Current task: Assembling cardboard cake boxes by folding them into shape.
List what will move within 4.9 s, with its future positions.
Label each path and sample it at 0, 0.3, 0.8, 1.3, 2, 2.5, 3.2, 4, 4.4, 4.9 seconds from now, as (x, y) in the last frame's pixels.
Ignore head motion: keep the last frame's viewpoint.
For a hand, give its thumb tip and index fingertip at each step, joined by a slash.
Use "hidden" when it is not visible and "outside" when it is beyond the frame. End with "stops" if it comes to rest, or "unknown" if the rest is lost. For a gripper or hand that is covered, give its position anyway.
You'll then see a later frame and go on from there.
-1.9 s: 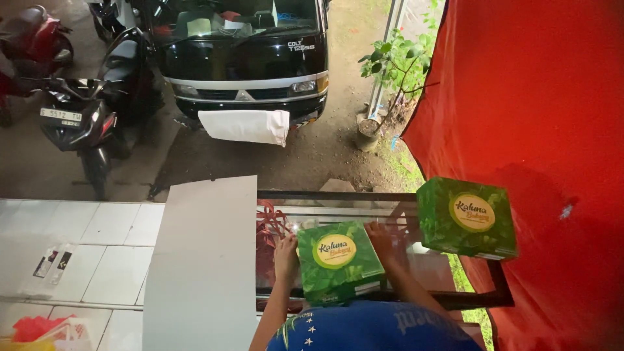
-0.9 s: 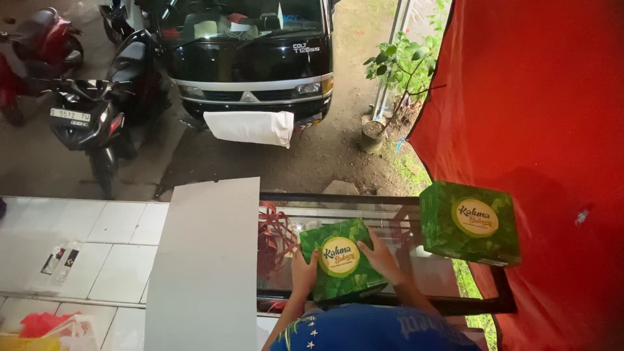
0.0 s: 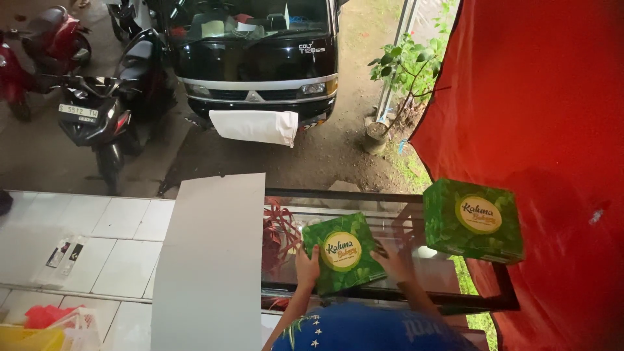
green Kaluna Bakery cake box: (342, 253) (340, 252) (349, 237) (456, 203) (488, 211) stops
flat cardboard box blank, grey with green print: (210, 270) (210, 270) (210, 270) (210, 270) (209, 255) (209, 258) (207, 238) (328, 236) (324, 233) (334, 228)
left hand: (318, 246)/(303, 239) (315, 245)/(302, 240) (317, 235)/(310, 226) (324, 219)/(319, 210) (258, 258)/(242, 248) (253, 258)/(244, 251) (209, 257)/(210, 260) (353, 274)/(354, 263) (296, 276)/(280, 252) (321, 288)/(326, 274)
right hand: (371, 252)/(375, 238) (376, 263)/(380, 249) (393, 254)/(397, 239) (504, 241)/(500, 236) (529, 241)/(527, 241) (445, 244)/(441, 238) (366, 259)/(365, 245) (364, 261)/(368, 249) (365, 248)/(370, 235) (348, 263)/(348, 259)

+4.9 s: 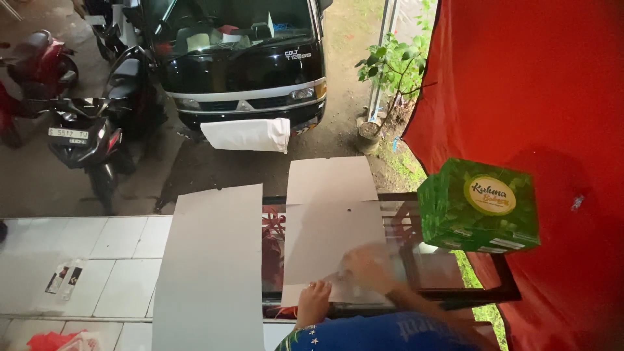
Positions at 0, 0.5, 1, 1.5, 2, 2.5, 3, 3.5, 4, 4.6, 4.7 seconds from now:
flat cardboard box blank, grey with green print: (332, 234) (332, 228) (335, 227) (336, 228) (333, 228) (334, 235) (331, 247) (341, 254) (344, 260) (343, 243) (342, 245)
left hand: (325, 295)/(328, 281) (329, 287)/(329, 284) (337, 274)/(330, 263) (337, 273)/(325, 251) (337, 298)/(330, 264) (335, 292)/(340, 281) (343, 285)/(339, 288) (334, 248)/(320, 246) (333, 260)/(324, 255) (344, 301)/(344, 265) (346, 297)/(344, 267)
right hand: (349, 269)/(349, 264) (356, 287)/(346, 279) (339, 269)/(342, 258) (349, 276)/(349, 258) (374, 283)/(374, 255) (365, 300)/(357, 279) (371, 292)/(360, 284) (352, 253)/(358, 239) (350, 263)/(356, 253) (350, 240)/(355, 225) (349, 254)/(351, 237)

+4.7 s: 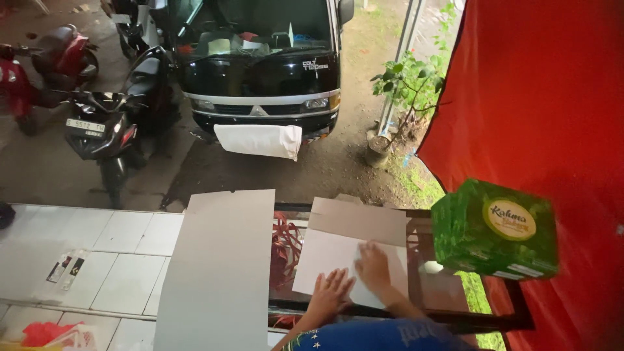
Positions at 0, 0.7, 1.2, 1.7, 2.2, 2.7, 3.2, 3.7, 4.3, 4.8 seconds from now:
flat cardboard box blank, grey with green print: (353, 253) (354, 253) (353, 252) (354, 254) (357, 257) (344, 238) (330, 245) (319, 255) (354, 260) (351, 258)
left hand: (352, 306)/(352, 275) (344, 260)/(342, 246) (336, 269)/(332, 249) (337, 274)/(333, 254) (337, 281)/(336, 261) (319, 259)/(318, 259) (297, 230)/(305, 236) (283, 244)/(300, 240) (331, 242)/(308, 236) (312, 244)/(325, 248)
right hand: (357, 263)/(360, 245) (352, 272)/(350, 249) (355, 276)/(350, 259) (356, 251)/(357, 238) (357, 251)/(365, 251) (363, 215)/(364, 212) (350, 220)/(348, 214) (357, 241)/(349, 229) (433, 225)/(423, 213) (411, 235)/(408, 224)

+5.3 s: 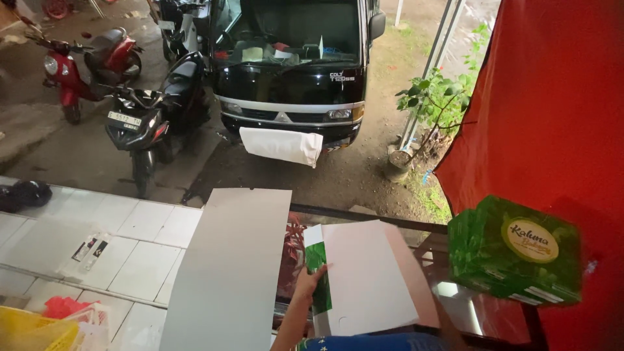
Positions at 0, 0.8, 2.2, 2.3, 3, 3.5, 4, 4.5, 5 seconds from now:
flat cardboard box blank, grey with green print: (366, 278) (372, 283) (331, 280) (328, 278) (327, 276) (310, 282) (322, 285) (301, 289) (304, 290)
left hand: (326, 265)/(322, 263) (327, 266)/(315, 250) (234, 267)/(263, 265) (218, 268)/(240, 266) (377, 320)/(384, 292) (388, 320)/(388, 293) (375, 319)/(379, 294) (374, 313)/(375, 283) (377, 326)/(388, 308)
right hand: (405, 255)/(408, 247) (405, 277)/(413, 265) (342, 327)/(335, 315) (343, 332)/(338, 318) (413, 278)/(420, 267) (380, 280)/(395, 269) (373, 280)/(388, 268) (380, 286)/(379, 265) (378, 265)/(384, 255)

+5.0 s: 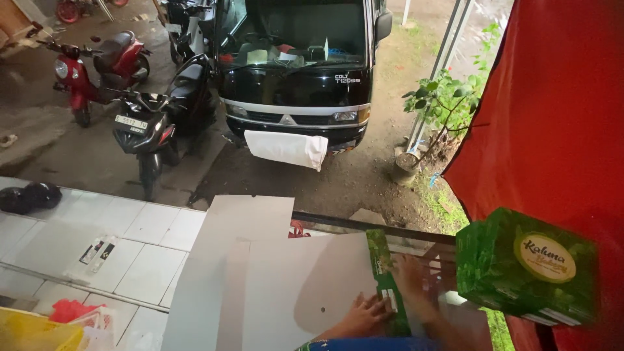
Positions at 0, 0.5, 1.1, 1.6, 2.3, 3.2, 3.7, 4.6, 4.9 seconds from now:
flat cardboard box blank, grey with green print: (310, 292) (311, 294) (313, 295) (307, 293) (328, 283) (318, 274) (316, 277) (314, 279) (318, 276)
left hand: (384, 331)/(395, 313) (384, 330)/(393, 310) (385, 331)/(394, 309) (385, 334)/(392, 303) (370, 340)/(377, 308) (362, 309)/(363, 301) (356, 297)/(357, 295) (365, 292)/(360, 270) (363, 303)/(357, 272)
right hand: (386, 268)/(392, 258) (380, 248)/(393, 244) (390, 289)/(403, 278) (400, 320)/(419, 294) (397, 317)/(403, 291) (387, 309)/(381, 297) (378, 294)/(374, 289) (366, 287)/(369, 266) (370, 285)/(373, 272)

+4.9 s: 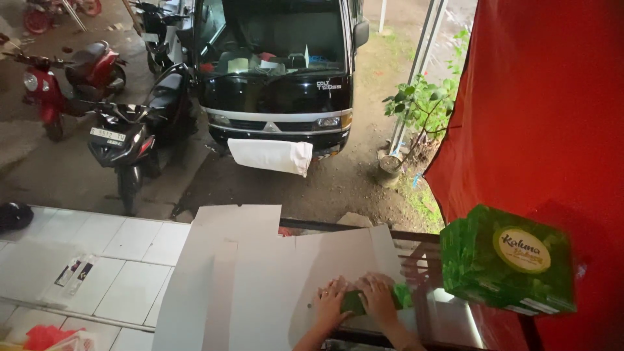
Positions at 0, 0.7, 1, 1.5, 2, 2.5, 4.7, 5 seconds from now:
flat cardboard box blank, grey with green print: (307, 288) (305, 286) (306, 289) (306, 289) (308, 287) (306, 288) (367, 250) (367, 251)
left hand: (353, 311)/(346, 280) (345, 303)/(346, 281) (346, 302)/(345, 283) (344, 303)/(347, 282) (348, 302)/(349, 283) (347, 298)/(349, 280) unknown
right hand: (359, 292)/(361, 279) (374, 329)/(378, 305) (368, 329)/(377, 303) (363, 332)/(356, 311) (392, 328)/(391, 307) (403, 328)/(405, 307) (396, 305)/(405, 285) (398, 309)/(405, 289)

